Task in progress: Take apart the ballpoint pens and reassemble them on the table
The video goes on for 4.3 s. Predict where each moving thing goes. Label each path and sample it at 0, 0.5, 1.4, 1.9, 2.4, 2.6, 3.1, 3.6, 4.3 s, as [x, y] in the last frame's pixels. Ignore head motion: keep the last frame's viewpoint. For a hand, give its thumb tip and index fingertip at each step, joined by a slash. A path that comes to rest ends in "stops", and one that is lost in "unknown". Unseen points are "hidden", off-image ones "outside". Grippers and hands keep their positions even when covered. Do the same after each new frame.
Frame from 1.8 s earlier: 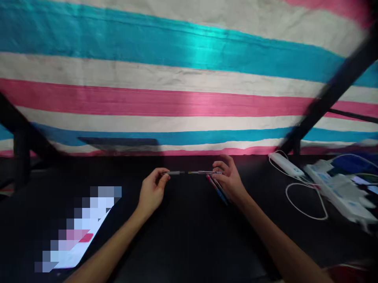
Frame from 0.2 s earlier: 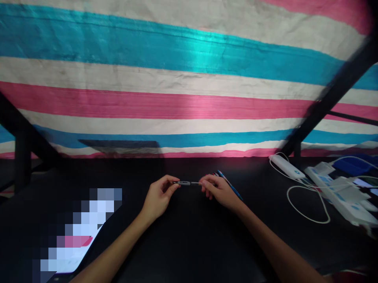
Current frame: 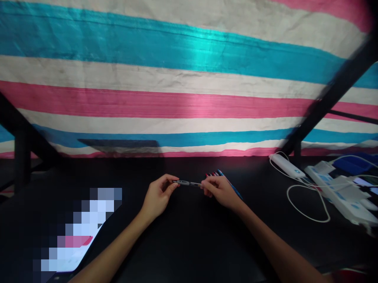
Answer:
grey-grip ballpoint pen: [193, 184] [193, 183] [193, 185] [197, 184] [216, 179] [226, 178] [230, 183] [230, 183] [242, 173]
left hand: [179, 184]/[179, 181] [178, 183]/[179, 180] [181, 183]/[183, 193] [179, 185]/[181, 187] [200, 218]/[204, 202] [194, 207]/[197, 199] [191, 202]/[193, 200] [190, 201]/[191, 204] [190, 202]/[191, 204]
right hand: [202, 183]/[202, 191] [200, 187]/[200, 181] [201, 185]/[199, 181] [202, 185]/[202, 185] [225, 163]/[223, 164] [240, 158]/[238, 166] [240, 163]/[243, 175] [240, 162]/[242, 174] [238, 163]/[236, 159]

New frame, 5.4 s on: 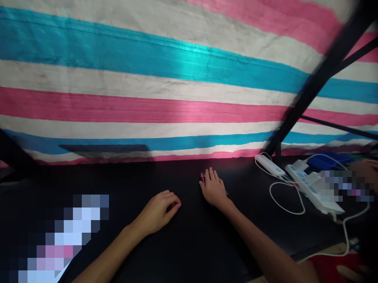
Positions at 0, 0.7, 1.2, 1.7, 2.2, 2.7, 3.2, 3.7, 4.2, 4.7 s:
grey-grip ballpoint pen: hidden [221, 186] [206, 182] [190, 179] [174, 175] [167, 174] stops
red pen with blue grip: [206, 185] [206, 189] [196, 188] [185, 188] [173, 188] [170, 188] [168, 189] [169, 188] [169, 195] [170, 186]
grey-grip ballpoint pen: [211, 190] [211, 190] [198, 188] [185, 187] [173, 185] [170, 185] stops
blue pen with pink grip: [215, 190] [215, 190] [199, 187] [186, 185] [174, 183] [170, 181] stops
blue ballpoint pen: [219, 186] [219, 186] [204, 183] [189, 181] [175, 178] [170, 177] stops
left hand: [181, 204]/[181, 208] [155, 186]/[149, 195] [150, 185]/[144, 193] [154, 181]/[147, 191] [158, 175]/[160, 168] [168, 189]/[169, 177] [140, 173]/[137, 182] [157, 185]/[156, 185] [173, 197]/[175, 196] [171, 188]/[168, 186]
right hand: [202, 182]/[207, 171] [228, 165]/[225, 173] [195, 185]/[199, 174] [164, 191]/[159, 177] [191, 162]/[187, 157] [180, 163]/[174, 160] [215, 166]/[219, 173] [214, 166]/[218, 174] [196, 175]/[201, 184] [180, 189]/[180, 198]

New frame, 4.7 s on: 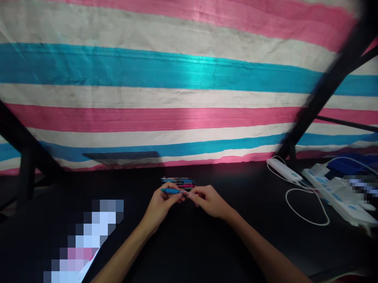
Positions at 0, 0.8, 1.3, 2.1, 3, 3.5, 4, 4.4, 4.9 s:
red pen with blue grip: [181, 192] [191, 190] [191, 191] [186, 195] [182, 205] [181, 203] [180, 211] [180, 211] [182, 208]
left hand: [182, 193]/[179, 192] [174, 190]/[176, 188] [174, 189]/[176, 183] [171, 192]/[172, 190] [177, 193]/[171, 201] [174, 193]/[170, 200] [177, 194]/[171, 204] [178, 195]/[171, 205] [178, 197]/[172, 204]
right hand: [191, 195]/[191, 204] [194, 193]/[192, 192] [195, 194]/[194, 196] [197, 203]/[193, 198] [188, 208]/[190, 217] [186, 208]/[191, 216] [180, 211]/[180, 229] [179, 218]/[188, 224] [185, 214]/[189, 216]

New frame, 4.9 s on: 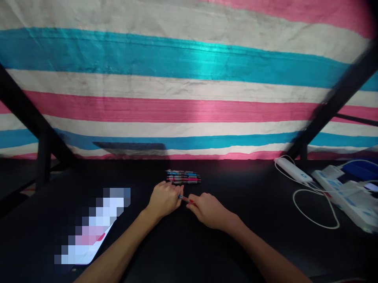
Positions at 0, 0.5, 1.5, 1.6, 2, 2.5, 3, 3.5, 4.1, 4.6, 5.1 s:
red pen with blue grip: [186, 200] [196, 186] [195, 179] [195, 176] [194, 175] [195, 178] [195, 178] [195, 179] [197, 176] [198, 170] [198, 171]
left hand: [183, 189]/[177, 195] [184, 186]/[186, 182] [178, 181]/[179, 185] [178, 180]/[179, 181] [179, 179]/[178, 177] [178, 179]/[179, 175] [179, 179]/[179, 175] [179, 179]/[180, 175] [180, 179]/[180, 175] [175, 176]/[175, 171] [175, 176]/[174, 171]
right hand: [189, 206]/[193, 208] [200, 190]/[203, 195] [207, 179]/[204, 179] [209, 173]/[206, 184] [211, 170]/[208, 183] [208, 178]/[209, 175] [210, 175]/[209, 172] [207, 176]/[206, 181] [211, 176]/[214, 169] [218, 169]/[224, 162] [218, 169]/[224, 162]

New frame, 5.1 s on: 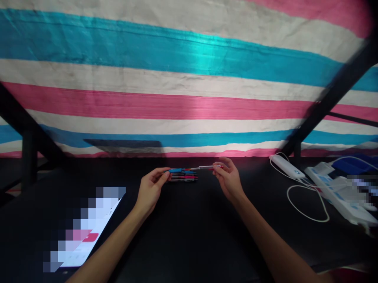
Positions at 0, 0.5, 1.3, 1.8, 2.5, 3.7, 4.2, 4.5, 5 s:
red pen with blue grip: [194, 168] [193, 175] [191, 175] [191, 176] [193, 179] [192, 180] [190, 181] [190, 182] [195, 179]
left hand: [171, 174]/[170, 169] [178, 179]/[178, 175] [176, 177]/[176, 174] [177, 178]/[177, 175] [178, 180]/[178, 176] [177, 180]/[177, 177] [176, 179]/[172, 191] [176, 180]/[172, 192] [182, 184]/[182, 189]
right hand: [215, 167]/[221, 160] [205, 173]/[210, 166] [204, 173]/[204, 169] [201, 181]/[202, 170] [201, 177]/[200, 176] [202, 177]/[202, 187] [200, 184]/[195, 178] [199, 184]/[196, 182] [203, 175]/[201, 176]

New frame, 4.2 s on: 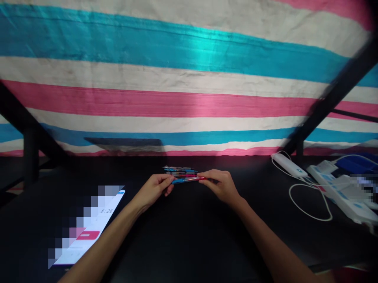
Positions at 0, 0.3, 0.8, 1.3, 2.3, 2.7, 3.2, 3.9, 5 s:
red pen with blue grip: [190, 179] [190, 180] [196, 177] [200, 178] [223, 182] [223, 183] [223, 181] [216, 183] [218, 185]
left hand: [176, 177]/[173, 189] [177, 178]/[172, 190] [183, 183]/[182, 187] [190, 191]/[192, 192] [189, 193]/[189, 197] [188, 193]/[188, 197] [188, 193]/[188, 197] [174, 184]/[176, 179] [176, 182]/[178, 182]
right hand: [201, 182]/[195, 176] [200, 182]/[197, 180] [204, 173]/[202, 174] [211, 164]/[206, 168] [232, 161]/[234, 173] [231, 164]/[234, 173] [234, 159]/[232, 173] [210, 171]/[207, 168] [215, 178]/[214, 177]

